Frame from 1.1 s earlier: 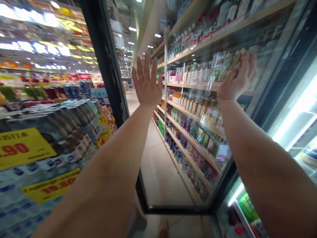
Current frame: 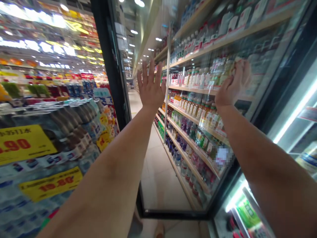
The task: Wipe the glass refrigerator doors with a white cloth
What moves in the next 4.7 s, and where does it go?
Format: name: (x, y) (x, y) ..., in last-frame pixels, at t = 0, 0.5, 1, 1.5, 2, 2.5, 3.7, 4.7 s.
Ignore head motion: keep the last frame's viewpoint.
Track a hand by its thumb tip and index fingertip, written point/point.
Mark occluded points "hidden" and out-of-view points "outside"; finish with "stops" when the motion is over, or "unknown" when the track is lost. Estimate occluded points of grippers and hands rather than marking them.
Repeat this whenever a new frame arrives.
white patterned cloth: (238, 68) (239, 67) (235, 70) (228, 40) (210, 50) (206, 61) (206, 97) (192, 88)
right hand: (229, 78)/(233, 59) (230, 78)/(233, 61) (224, 81)/(226, 64) (218, 58)/(217, 40) (202, 68)/(198, 50) (199, 78)/(196, 62) (204, 108)/(198, 96) (188, 103)/(181, 90)

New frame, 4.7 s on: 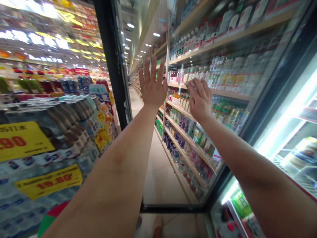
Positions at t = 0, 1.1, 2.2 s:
white patterned cloth: (194, 86) (202, 108) (221, 79)
right hand: (190, 101)/(183, 88) (204, 115)/(195, 107) (216, 92)/(214, 76)

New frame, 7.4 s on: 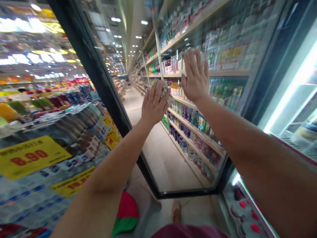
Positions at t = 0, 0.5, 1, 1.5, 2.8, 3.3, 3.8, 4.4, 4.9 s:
white patterned cloth: (164, 93) (165, 88) (166, 81) (153, 72) (158, 69) (162, 58) (136, 50) (168, 67) (169, 87)
left hand: (166, 102)/(169, 86) (171, 98)/(172, 81) (170, 90)/(174, 73) (160, 83)/(163, 68) (157, 85)/(169, 74) (164, 75)/(173, 62) (143, 65)/(145, 47) (166, 79)/(175, 68) (167, 97)/(178, 89)
right hand: (183, 76)/(184, 56) (186, 79)/(183, 61) (185, 80)/(183, 60) (184, 80)/(183, 60) (184, 82)/(186, 63) (185, 82)/(184, 64) stops

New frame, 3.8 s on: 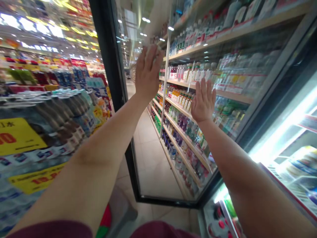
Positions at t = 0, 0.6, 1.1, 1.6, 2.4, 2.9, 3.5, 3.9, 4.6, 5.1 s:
white patterned cloth: (155, 56) (182, 79) (177, 98) (184, 115) (176, 102) (176, 114) (167, 116) (166, 119) (161, 93) (181, 93)
left hand: (158, 72)/(164, 56) (177, 91)/(188, 83) (173, 107)/(186, 102) (179, 121)/(190, 120) (177, 112)/(187, 104) (175, 122)/(183, 116) (165, 122)/(176, 120) (164, 124)/(174, 122) (165, 106)/(173, 97) (178, 102)/(189, 97)
right hand: (195, 99)/(196, 82) (195, 98)/(196, 81) (195, 98)/(195, 81) (205, 88)/(208, 70) stops

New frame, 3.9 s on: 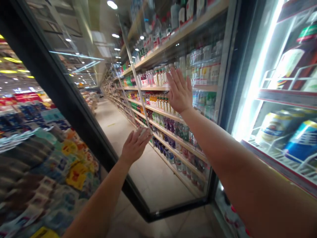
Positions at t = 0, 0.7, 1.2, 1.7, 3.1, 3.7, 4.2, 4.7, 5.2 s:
white patterned cloth: (145, 134) (127, 110) (149, 103) (152, 90) (121, 84) (125, 106) (140, 115) (158, 129) (157, 133)
left hand: (144, 139)/(154, 134) (137, 121)/(141, 110) (150, 113)/(159, 104) (151, 100)/(160, 91) (132, 96)/(135, 84) (132, 116)/(137, 105) (143, 125)/(150, 115) (154, 135)/(165, 129) (155, 138)/(164, 133)

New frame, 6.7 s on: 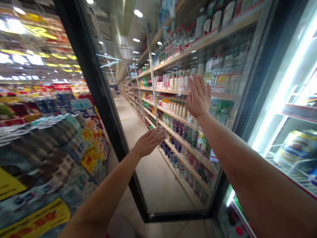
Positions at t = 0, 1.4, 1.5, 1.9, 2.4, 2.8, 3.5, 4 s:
white patterned cloth: (160, 134) (185, 100) (181, 99) (176, 100) (173, 84) (184, 67) (164, 81) (174, 65)
left hand: (158, 140)/(168, 137) (182, 102)/(188, 90) (182, 106)/(184, 88) (153, 97)/(150, 81) stops
right hand: (190, 95)/(188, 78) (180, 101)/(183, 82) (181, 102)/(182, 84) (180, 110)/(168, 105) (172, 95)/(166, 87) (181, 78)/(176, 72) (162, 92)/(157, 88) (172, 74)/(163, 67)

